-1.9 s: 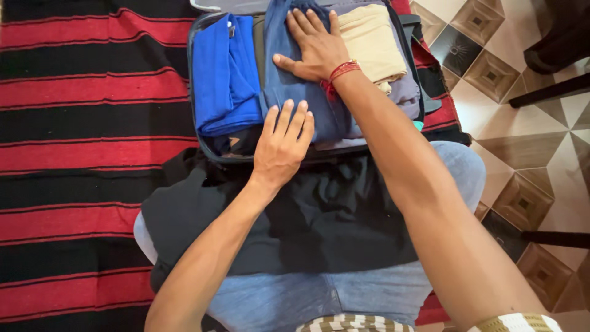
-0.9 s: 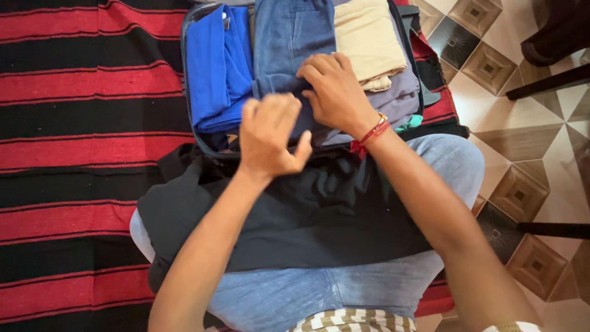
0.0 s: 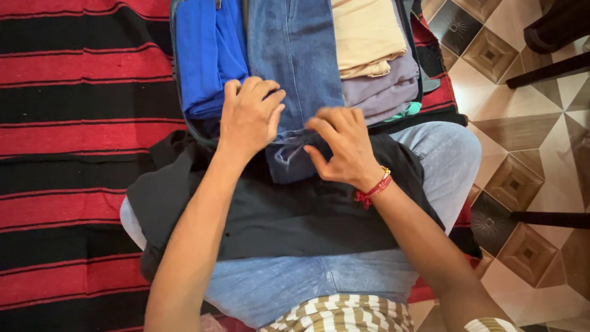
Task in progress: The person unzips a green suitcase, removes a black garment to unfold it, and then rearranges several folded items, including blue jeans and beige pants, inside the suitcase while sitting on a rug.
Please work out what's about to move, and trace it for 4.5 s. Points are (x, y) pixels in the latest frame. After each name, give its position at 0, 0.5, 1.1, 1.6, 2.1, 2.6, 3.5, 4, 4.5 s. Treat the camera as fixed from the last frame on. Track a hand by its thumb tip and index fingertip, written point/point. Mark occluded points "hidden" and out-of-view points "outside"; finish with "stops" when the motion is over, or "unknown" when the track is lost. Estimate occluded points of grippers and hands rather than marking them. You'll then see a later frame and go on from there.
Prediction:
small blue jeans: (297, 78) (296, 90) (297, 96) (298, 117) (302, 114) (303, 111) (303, 89) (316, 89) (333, 89)
left hand: (281, 110)/(283, 95) (279, 107)/(280, 92) (280, 107)/(280, 92) (280, 105)/(280, 91) (272, 92)/(265, 77) (270, 97)/(252, 69) outside unknown
right hand: (305, 153)/(309, 127) (313, 202)/(307, 163) (318, 199)/(302, 169) (327, 223)/(317, 221) (300, 185)/(306, 177) (245, 22)/(276, 27) outside unknown

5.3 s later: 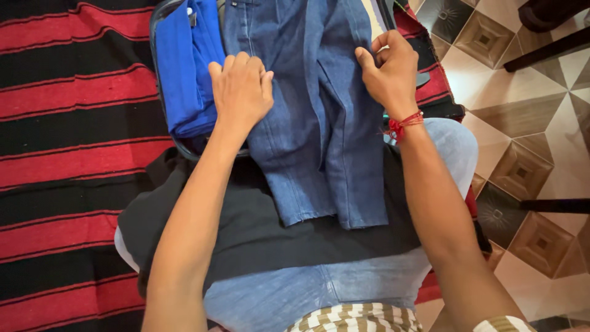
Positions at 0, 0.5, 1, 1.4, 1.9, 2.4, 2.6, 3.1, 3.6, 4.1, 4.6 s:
small blue jeans: (309, 97) (296, 98) (284, 101) (278, 104) (280, 111) (276, 121) (277, 120) stops
left hand: (275, 74)/(261, 76) (248, 70)/(235, 74) (267, 125)/(252, 120) (272, 173)/(258, 174) (263, 199)/(263, 176) (252, 206)/(227, 190) (312, 213)/(301, 198) (331, 207)/(326, 200) (328, 194)/(332, 192) (332, 195)/(333, 199) (327, 202)/(319, 201)
right hand: (360, 49)/(376, 54) (361, 42)/(375, 49) (337, 88)/(360, 62) (296, 165)/(306, 148) (315, 178)/(312, 177) (310, 202)/(320, 189) (335, 182)/(354, 157) (339, 197)/(334, 189) (337, 190)/(338, 184) (344, 193)/(346, 195) (360, 192)/(368, 193)

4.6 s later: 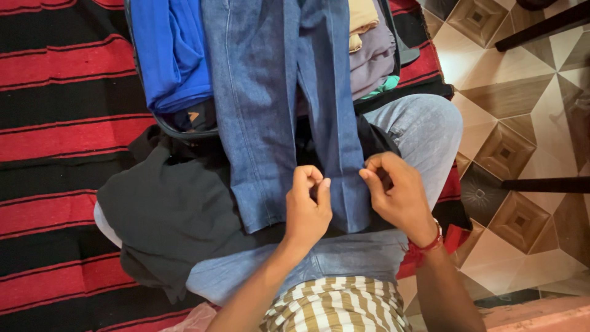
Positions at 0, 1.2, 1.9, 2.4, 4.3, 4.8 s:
left hand: (328, 180)/(320, 178) (331, 152)/(312, 150) outside outside unknown
right hand: (362, 171)/(370, 172) (347, 79)/(360, 73) outside outside outside outside

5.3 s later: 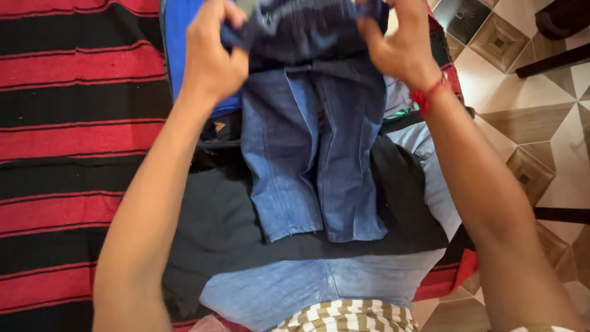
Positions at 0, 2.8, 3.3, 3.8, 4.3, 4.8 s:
small blue jeans: (312, 101) (13, 221) (98, 144) (98, 124) (99, 137) (104, 143)
right hand: (366, 32)/(368, 19) outside (73, 106)/(78, 107) (92, 101)/(95, 83) (146, 191)/(130, 182) (136, 202)/(111, 195)

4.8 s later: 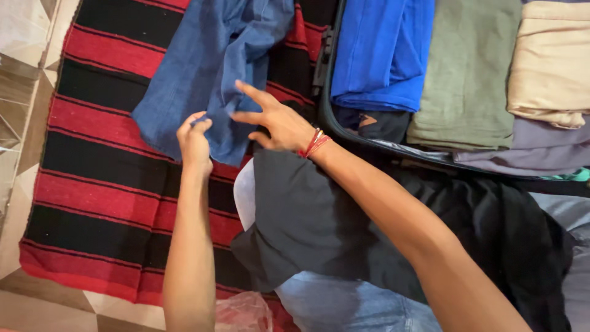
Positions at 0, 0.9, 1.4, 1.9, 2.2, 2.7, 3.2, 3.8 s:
small blue jeans: (217, 69) (221, 53) stops
beige pants: (551, 63) (551, 63) (551, 63) (551, 63) (562, 52) (547, 46) (535, 37) (535, 47)
left hand: (208, 118)/(210, 110) (219, 115)/(212, 111) (465, 112)/(472, 96) (476, 117)/(495, 78) (480, 116)/(494, 81) (480, 112)/(493, 76) (479, 111)/(494, 75) (502, 99)/(531, 47)
right hand: (258, 140)/(242, 124) (277, 130)/(270, 124) (468, 118)/(470, 108) (510, 104)/(530, 88) (537, 97)/(577, 70) (562, 89)/outside outside outside

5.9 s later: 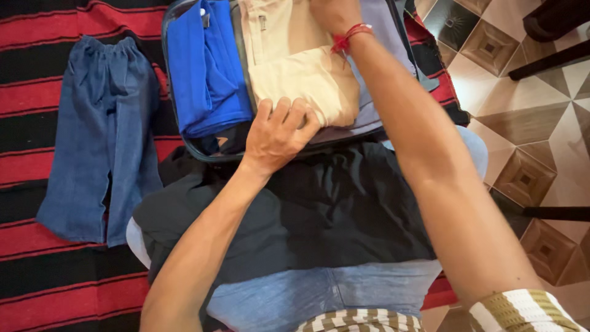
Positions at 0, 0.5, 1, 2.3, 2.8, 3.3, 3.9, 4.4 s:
beige pants: (297, 65) (292, 53) (287, 54) (295, 74) (295, 71) (303, 77) (305, 88) (307, 93)
left hand: (305, 120)/(307, 111) (294, 118)/(301, 96) (280, 99)/(247, 61) unknown

